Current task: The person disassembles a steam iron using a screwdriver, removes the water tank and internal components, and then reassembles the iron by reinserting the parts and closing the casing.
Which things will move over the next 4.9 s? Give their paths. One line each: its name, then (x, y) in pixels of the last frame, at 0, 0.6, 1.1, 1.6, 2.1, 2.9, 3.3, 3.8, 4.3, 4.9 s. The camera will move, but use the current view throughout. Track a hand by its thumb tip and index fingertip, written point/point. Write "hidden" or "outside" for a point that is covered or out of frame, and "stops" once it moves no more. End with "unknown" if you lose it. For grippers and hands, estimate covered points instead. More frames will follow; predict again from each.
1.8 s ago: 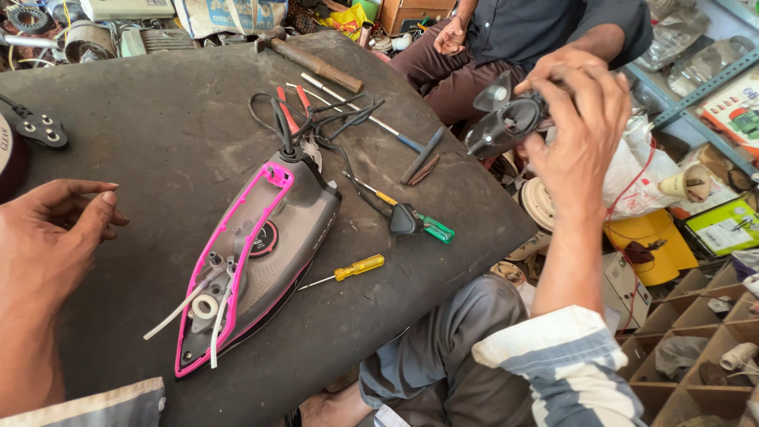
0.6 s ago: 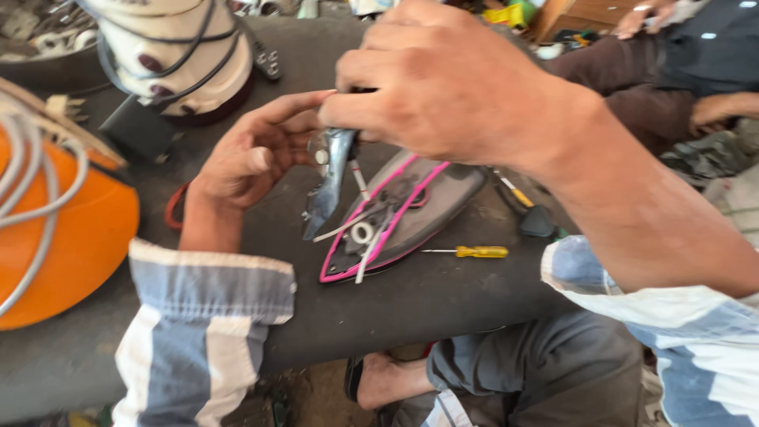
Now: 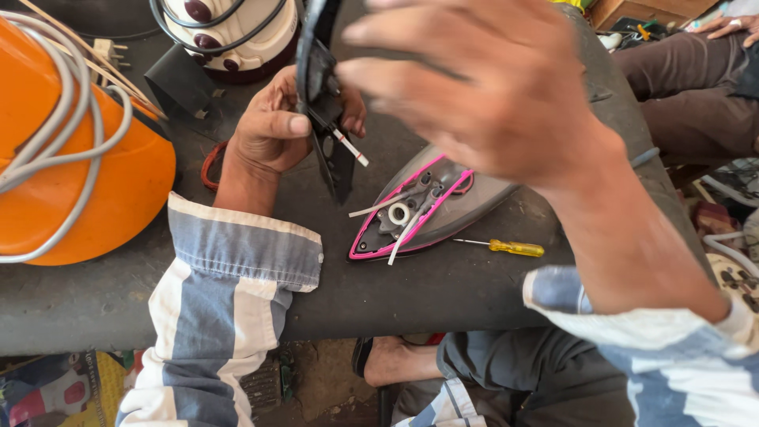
dark grey iron handle cover: (320, 95) (324, 77) (325, 64) (314, 54) (322, 58) (355, 82) (361, 88) stops
thin translucent white tube: (401, 240) (403, 251) (399, 245) hidden hidden (379, 188) (378, 185) (376, 187) (374, 185) (369, 186)
left hand: (300, 132)/(336, 97) (301, 108)/(365, 73) (294, 85)/(363, 67) (290, 50)/(351, 60) (309, 43)/(353, 58) (358, 96)/(378, 75) (362, 111)/(382, 86) (368, 119)/(381, 89) (367, 123)/(380, 92) (363, 124)/(374, 96)
right hand: (403, 97)/(376, 80) (429, 252)/(411, 238) (411, 240)/(409, 235) (406, 219)/(405, 209) (402, 207)/(398, 194) (389, 189)/(392, 178) (389, 187)/(394, 178) stops

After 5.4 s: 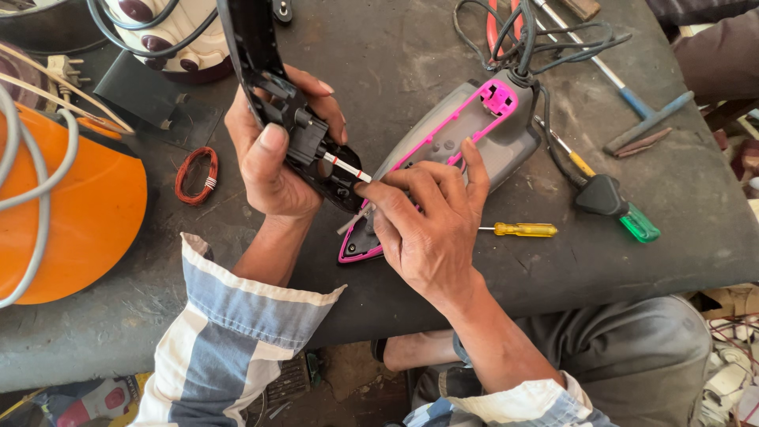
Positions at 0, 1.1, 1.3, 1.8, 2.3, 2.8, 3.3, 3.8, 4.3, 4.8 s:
dark grey iron handle cover: (285, 107) (323, 116) (327, 117) (317, 115) (318, 108) (336, 112) (316, 105) (309, 114) (306, 114) (317, 86)
left hand: (274, 134)/(313, 95) (301, 91)/(353, 91) (315, 96)/(359, 90) (324, 109)/(353, 87) (305, 91)/(357, 84) (305, 77)/(375, 91) (285, 75)/(349, 72) (269, 80)/(347, 72) (273, 93)/(345, 70) (295, 107)/(332, 50)
right hand: (375, 200)/(363, 186) (356, 220)/(350, 205) (365, 225)/(359, 209) (355, 223)/(348, 204) (350, 230)/(346, 214) (339, 230)/(337, 220) (347, 221)/(348, 209) (349, 226)/(350, 212) (348, 230)/(352, 215) (341, 205)/(348, 196)

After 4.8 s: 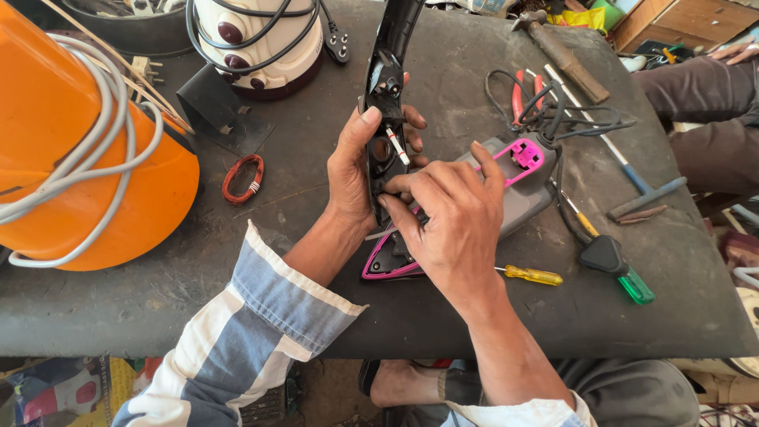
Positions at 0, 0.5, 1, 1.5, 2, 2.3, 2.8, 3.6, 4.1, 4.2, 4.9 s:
dark grey iron handle cover: (385, 101) (383, 99) (384, 100) (400, 97) (420, 107) (434, 116) stops
left hand: (369, 112)/(399, 77) (364, 103)/(396, 83) (370, 105)/(394, 105) (388, 114)/(408, 104) (418, 136)/(428, 105) (431, 147)/(438, 110) (438, 150)/(443, 111) (433, 147)/(440, 120) stops
right hand: (386, 199)/(395, 192) (376, 228)/(400, 190) (398, 242)/(416, 228) (409, 221)/(409, 207) (412, 210)/(415, 202) (412, 214)/(417, 205) (411, 215)/(418, 207) (409, 215)/(418, 208) (407, 216)/(416, 205) (407, 216)/(417, 204) (413, 217)/(421, 210)

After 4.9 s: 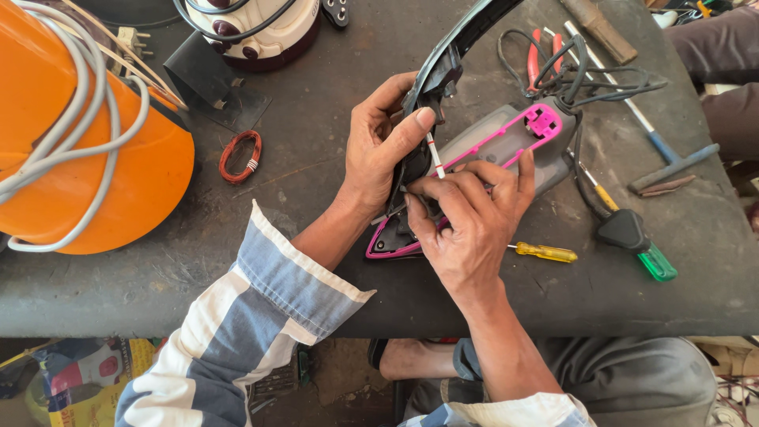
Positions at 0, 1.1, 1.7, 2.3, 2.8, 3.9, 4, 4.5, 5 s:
dark grey iron handle cover: (434, 81) (429, 88) (428, 86) (427, 87) (437, 95) (418, 165) (414, 156) (387, 159) (393, 162)
left hand: (429, 117)/(437, 83) (428, 122)/(435, 88) (427, 119)/(433, 89) (416, 120)/(435, 87) (413, 134)/(437, 110) (352, 210)/(379, 180) (345, 209)/(374, 180) (324, 215)/(355, 180) (322, 215)/(349, 182)
right hand: (409, 196)/(417, 189) (403, 201)/(412, 188) (401, 197)/(410, 185) (468, 218)/(470, 208) (473, 244)/(470, 236) (469, 168)/(468, 142) (471, 158)/(465, 130) (401, 175)/(396, 132) (383, 189)/(371, 151)

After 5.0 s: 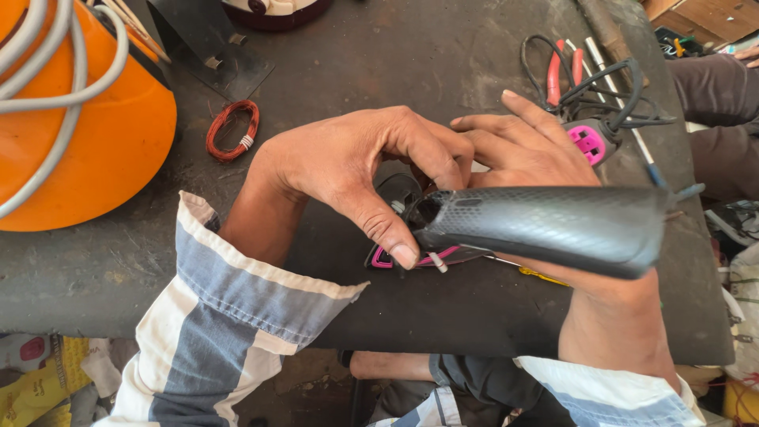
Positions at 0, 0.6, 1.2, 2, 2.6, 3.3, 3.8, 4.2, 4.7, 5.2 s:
dark grey iron handle cover: (504, 219) (508, 212) (501, 207) (464, 206) (460, 201) (476, 195) (480, 182) (496, 182) (494, 205) (496, 205)
thin translucent white tube: (433, 262) (433, 262) (433, 262) (433, 262) (433, 262) (433, 262) (433, 262) (433, 262) (476, 290) (492, 304)
left hand: (404, 275)/(430, 229) (405, 267)/(435, 231) (401, 270)/(433, 230) (394, 260)/(421, 227) (389, 251)/(416, 218) (392, 252)/(408, 222) (418, 261)/(443, 235) (430, 254)/(473, 223) (460, 272)/(492, 234) (476, 251)/(508, 219)
right hand: (463, 237)/(449, 186) (453, 244)/(432, 184) (457, 243)/(451, 205) (457, 220)/(461, 177) (483, 210)/(477, 189) (458, 239)/(443, 233) (473, 247)/(458, 242) (481, 254)/(476, 245) (494, 275)/(499, 264) (515, 289)/(517, 292)

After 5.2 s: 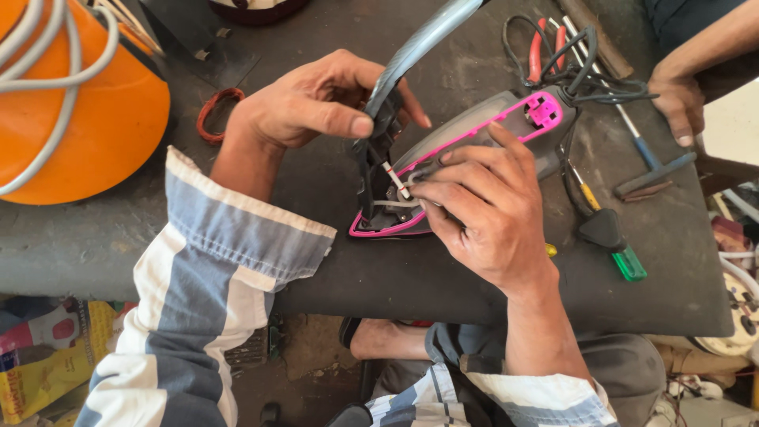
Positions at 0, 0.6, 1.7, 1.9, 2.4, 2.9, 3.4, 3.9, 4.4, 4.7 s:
dark grey iron handle cover: (384, 101) (361, 118) (385, 129) (384, 132) (376, 128) stops
thin translucent white tube: (397, 204) (386, 215) (388, 211) (387, 212) (386, 209) (389, 210) (388, 208) (386, 207) (388, 209) hidden
left hand: (362, 139)/(409, 123) (340, 146)/(404, 126) (392, 92)/(419, 115) (396, 100)/(426, 120) (387, 95)/(420, 111) stops
right hand: (427, 196)/(421, 192) (416, 219)/(407, 216) (406, 232)/(393, 226) (390, 235)/(387, 232) (394, 210)/(388, 208) (414, 217)/(399, 214) (414, 213)/(397, 210) (401, 210)/(388, 208) (395, 215)/(379, 201) (387, 225)/(374, 208)

